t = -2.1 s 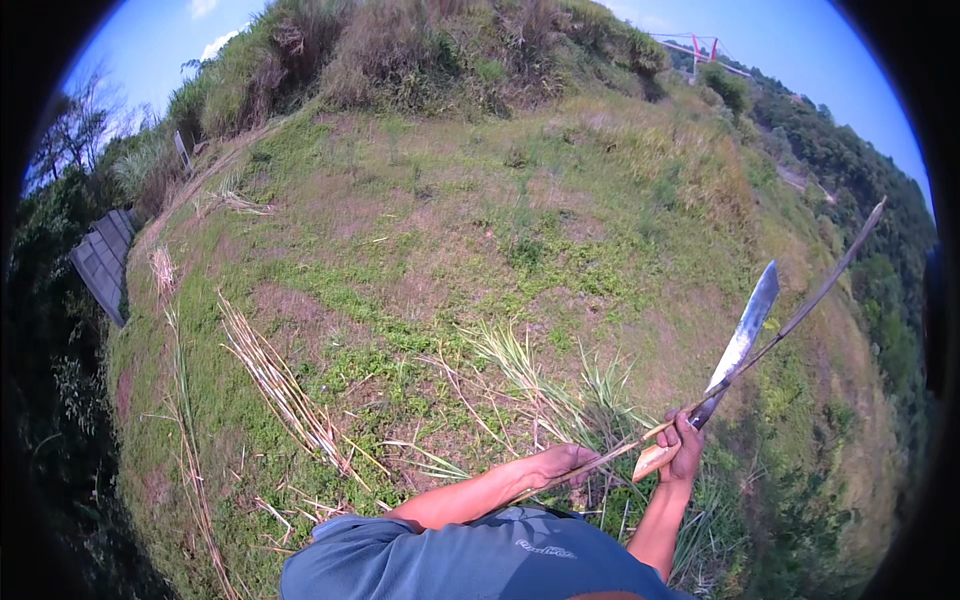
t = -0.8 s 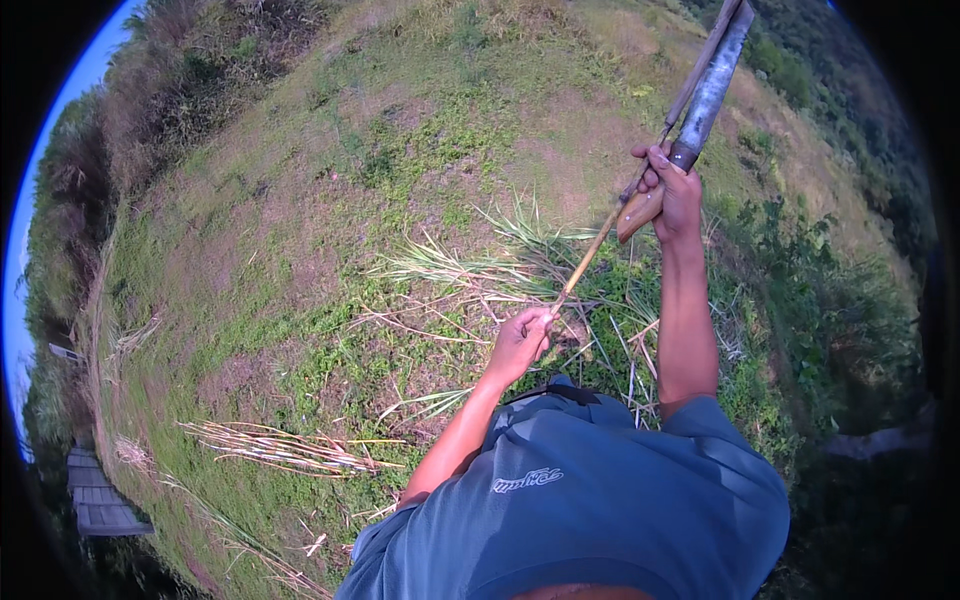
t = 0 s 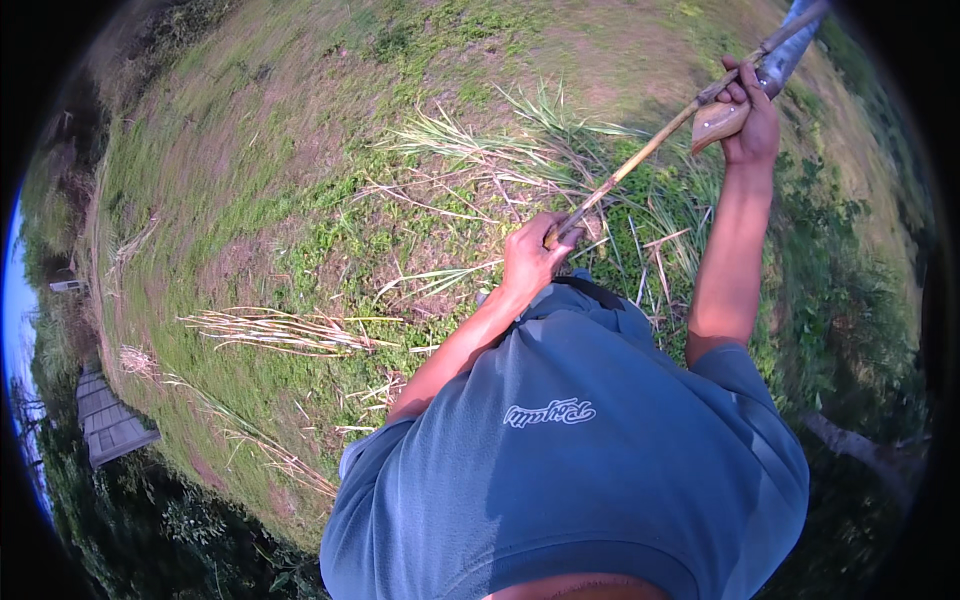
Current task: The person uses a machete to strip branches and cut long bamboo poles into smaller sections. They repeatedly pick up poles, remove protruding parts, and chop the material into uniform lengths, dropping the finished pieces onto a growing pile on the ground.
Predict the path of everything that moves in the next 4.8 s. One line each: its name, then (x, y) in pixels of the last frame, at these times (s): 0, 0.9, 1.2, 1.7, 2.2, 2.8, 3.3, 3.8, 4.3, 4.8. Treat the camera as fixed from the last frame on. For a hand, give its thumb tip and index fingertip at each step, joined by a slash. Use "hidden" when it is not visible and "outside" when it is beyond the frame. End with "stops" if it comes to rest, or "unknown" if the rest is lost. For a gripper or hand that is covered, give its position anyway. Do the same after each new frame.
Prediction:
machete with wooden handle: (774, 72) (786, 77) (787, 78) (828, 50) hidden hidden hidden hidden hidden hidden
long thin bamboo pole: (653, 145) (662, 152) (665, 154) (705, 113) (700, 102) (691, 108) (699, 105) (664, 91) (620, 103) (620, 113)
left hand: (571, 230)/(563, 220) (587, 216)/(584, 216) (587, 206)/(580, 225) (589, 215)/(590, 231) (573, 215)/(574, 214) (577, 209)/(577, 228) (582, 212)/(575, 244) (565, 200)/(562, 215) (543, 190)/(537, 188) (545, 197)/(540, 194)
right hand: (747, 69)/(724, 58) (757, 74)/(736, 66) (759, 76)/(747, 68) (785, 37)/(772, 34) (798, 20)/(796, 29) (809, 27)/(792, 19) unknown

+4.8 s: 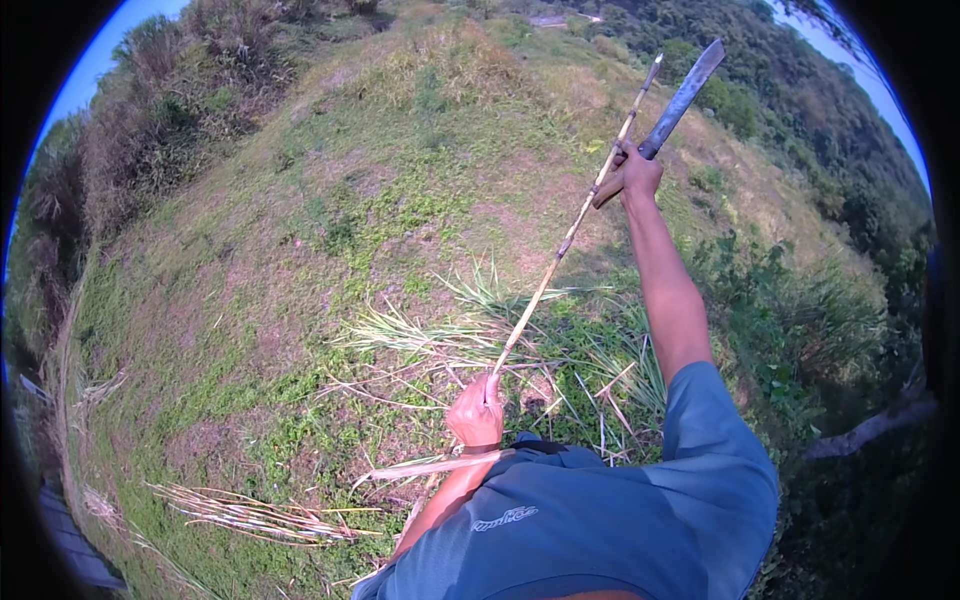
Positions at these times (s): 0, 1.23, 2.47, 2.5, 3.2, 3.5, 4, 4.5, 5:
machete with wooden handle: (667, 120) (713, 76) (637, 90) (637, 98) (674, 174) (661, 148) (623, 200) (615, 236) (612, 244)
long thin bamboo pole: (537, 295) (579, 281) (534, 303) (525, 301) (554, 378) (500, 454) (492, 436) (512, 411) (514, 417)
left hand: (491, 380)/(487, 379) (510, 386)/(517, 401) (492, 388)/(485, 385) (490, 386)/(482, 383) (530, 423)/(524, 419) (482, 501)/(477, 507) (471, 486)/(467, 478) (459, 433)/(471, 438) (499, 424)/(508, 429)
right hand: (626, 136)/(624, 146) (690, 70)/(682, 74) (666, 134)/(673, 138) (665, 140)/(672, 143) (655, 186)/(633, 190) (642, 161)/(617, 173) (619, 213)/(592, 223) (605, 247)/(595, 256) (609, 254)/(595, 262)

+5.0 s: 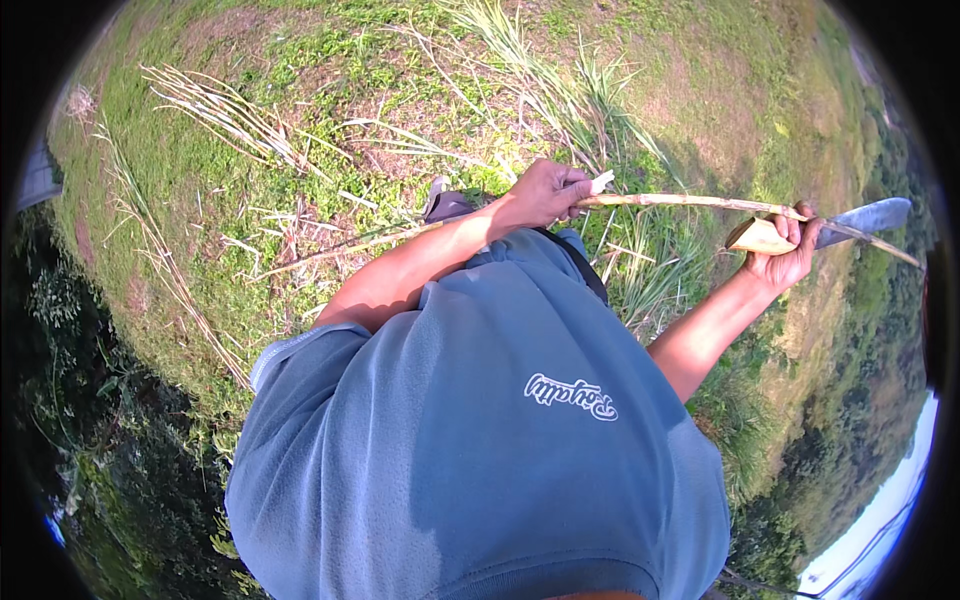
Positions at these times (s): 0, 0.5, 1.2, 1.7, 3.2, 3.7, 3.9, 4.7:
machete with wooden handle: (833, 229) (842, 236) (855, 248) (864, 234) (733, 175) (773, 188) (691, 158) (699, 145)
long thin bamboo pole: (615, 199) (616, 218) (618, 208) (622, 196) (635, 196) (642, 191) (652, 190) (638, 203)
left hand: (593, 188)/(590, 199) (615, 200)/(603, 212) (551, 216)/(552, 212) (562, 199)/(554, 212) (563, 210)/(547, 208) (564, 213)/(551, 206) (567, 217)/(550, 209) (577, 218)/(568, 215)
right hand: (821, 228)/(811, 215) (828, 250)/(821, 236) (843, 255)/(837, 248) (855, 238)/(851, 228) (702, 245)/(709, 242) (731, 247)/(736, 239) (706, 249)/(711, 244) (685, 234)/(692, 229)

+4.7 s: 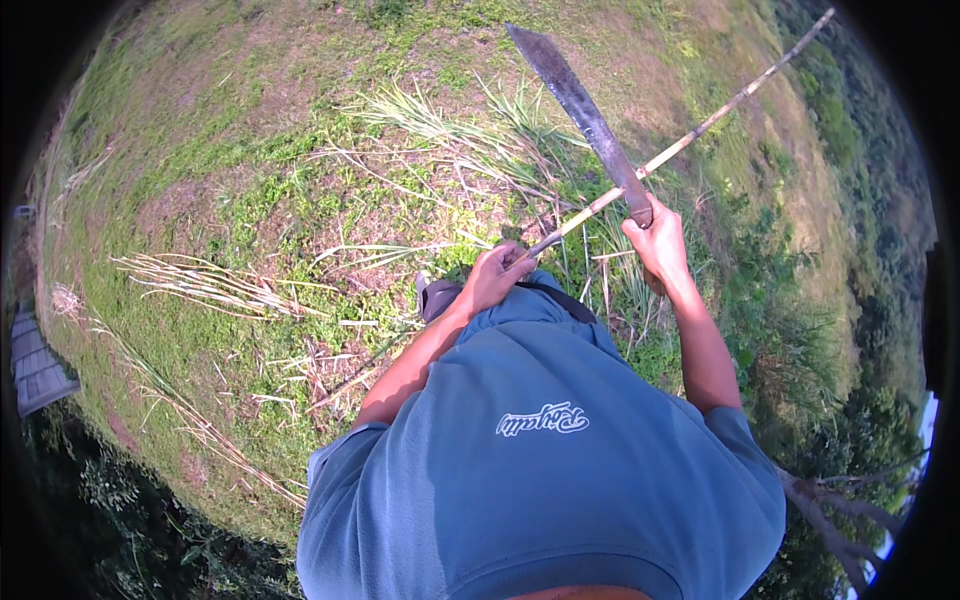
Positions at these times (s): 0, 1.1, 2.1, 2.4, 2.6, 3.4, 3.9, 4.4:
machete with wooden handle: (597, 135) (600, 140) (598, 140) (612, 139) (558, 179) (633, 133) (626, 124) (577, 157)
long thin bamboo pole: (578, 219) (560, 190) (575, 221) (579, 225) (599, 213) (601, 202) (595, 199) (611, 194)
left hand: (532, 264)/(525, 264) (506, 247)/(496, 249) (524, 263)/(522, 258) (529, 265)/(526, 266) (537, 258)/(536, 263) (542, 244)/(522, 270) (527, 242)/(503, 267) (536, 238)/(512, 265)
right hand: (629, 224)/(633, 214) (622, 227)/(632, 218) (616, 237)/(618, 223) (624, 234)/(628, 223) (600, 259)/(606, 248) (636, 231)/(641, 220) (644, 221)/(648, 206) (626, 244)/(630, 228)

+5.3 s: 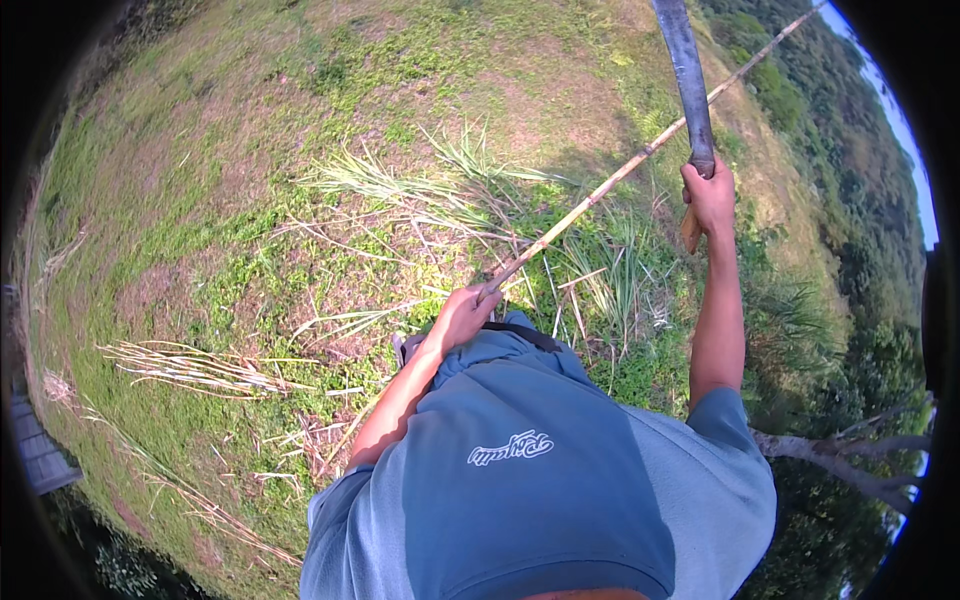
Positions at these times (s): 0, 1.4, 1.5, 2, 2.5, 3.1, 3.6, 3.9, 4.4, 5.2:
machete with wooden handle: (693, 97) (621, 95) (690, 82) (732, 52) (603, 124) (596, 115) (536, 173) (511, 203) (523, 192) (525, 186)
long thin bamboo pole: (578, 211) (554, 208) (558, 203) (573, 203) (541, 244) (508, 256) (515, 244) (520, 253) (523, 248) (531, 254)
left hand: (500, 294)/(488, 305) (482, 320)/(475, 312) (484, 322)/(478, 310) (477, 320)/(474, 309) (504, 299)/(494, 299) (441, 326)/(440, 330) (468, 307)/(465, 307) (483, 299)/(481, 295) (488, 302)/(480, 302) (494, 306)/(487, 308)
right hand: (678, 168)/(683, 173) (655, 185)/(659, 180) (682, 157)/(688, 159) (729, 116)/(735, 122) (606, 201)/(599, 177) (602, 199)/(601, 198) (585, 256)/(589, 256) (578, 270)/(584, 266) (589, 262)/(596, 259) (576, 260)/(584, 261)

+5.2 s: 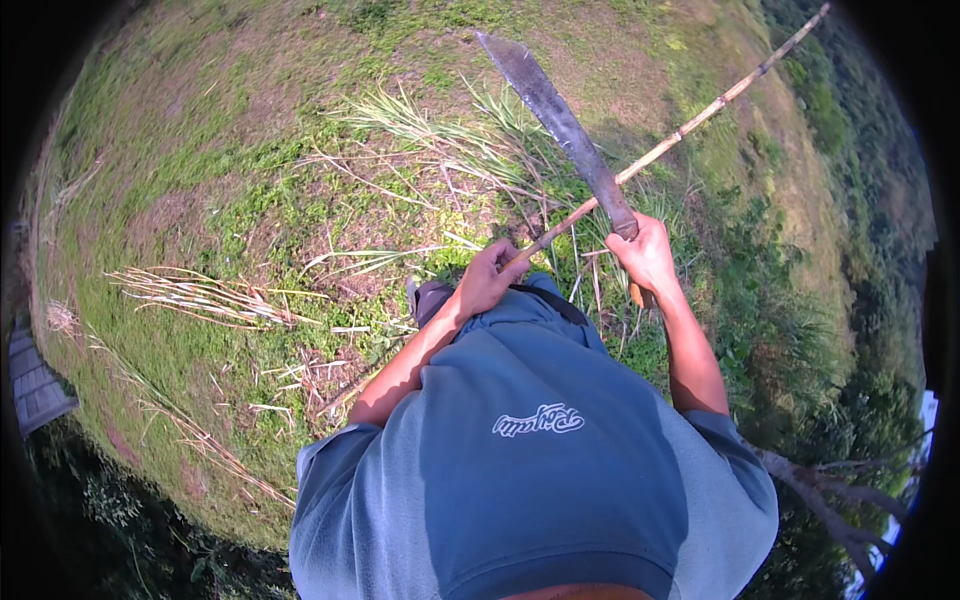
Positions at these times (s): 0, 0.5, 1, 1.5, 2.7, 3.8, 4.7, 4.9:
machete with wooden handle: (579, 147) (558, 153) (582, 140) (581, 139) (513, 152) (458, 159) (546, 259) (546, 275)
long thin bamboo pole: (573, 217) (561, 220) (566, 211) (570, 215) (555, 177) (127, 149) (306, 275) (315, 260)
left hand: (527, 265)/(518, 265) (520, 259)/(518, 260) (511, 250)/(515, 269) (518, 250)/(521, 260) (500, 243)/(482, 263) unknown
right hand: (619, 234)/(627, 236) (611, 240)/(621, 241) (622, 233)/(628, 232) (627, 233)/(634, 231) (552, 217)/(571, 224) (505, 226)/(507, 216) (556, 287)/(558, 287) (553, 302)/(554, 302)

